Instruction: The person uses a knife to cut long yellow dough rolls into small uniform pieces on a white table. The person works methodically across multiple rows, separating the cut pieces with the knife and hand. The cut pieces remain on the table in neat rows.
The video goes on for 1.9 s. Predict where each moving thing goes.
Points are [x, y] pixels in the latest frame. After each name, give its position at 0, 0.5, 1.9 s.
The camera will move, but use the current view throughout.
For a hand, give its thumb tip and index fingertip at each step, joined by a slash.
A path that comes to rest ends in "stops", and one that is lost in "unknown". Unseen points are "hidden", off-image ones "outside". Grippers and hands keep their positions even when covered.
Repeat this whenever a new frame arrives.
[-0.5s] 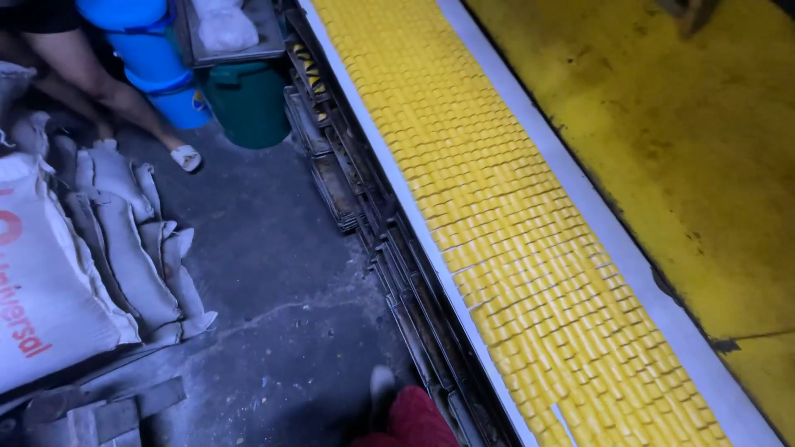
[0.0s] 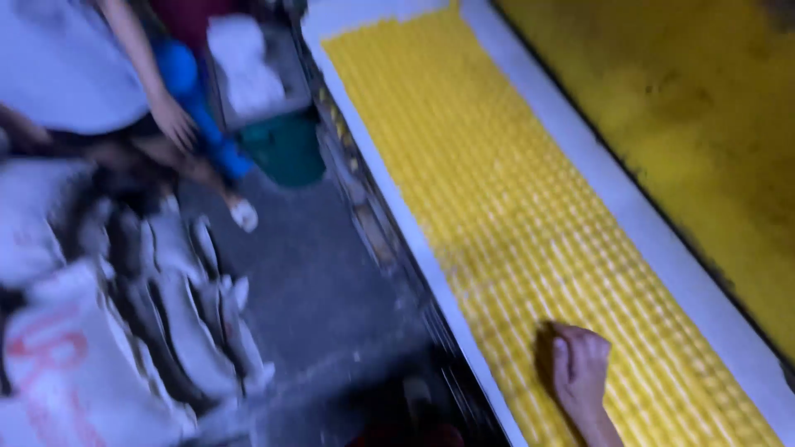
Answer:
right hand: [558, 337]/[555, 322] [414, 272]/[414, 256] unknown

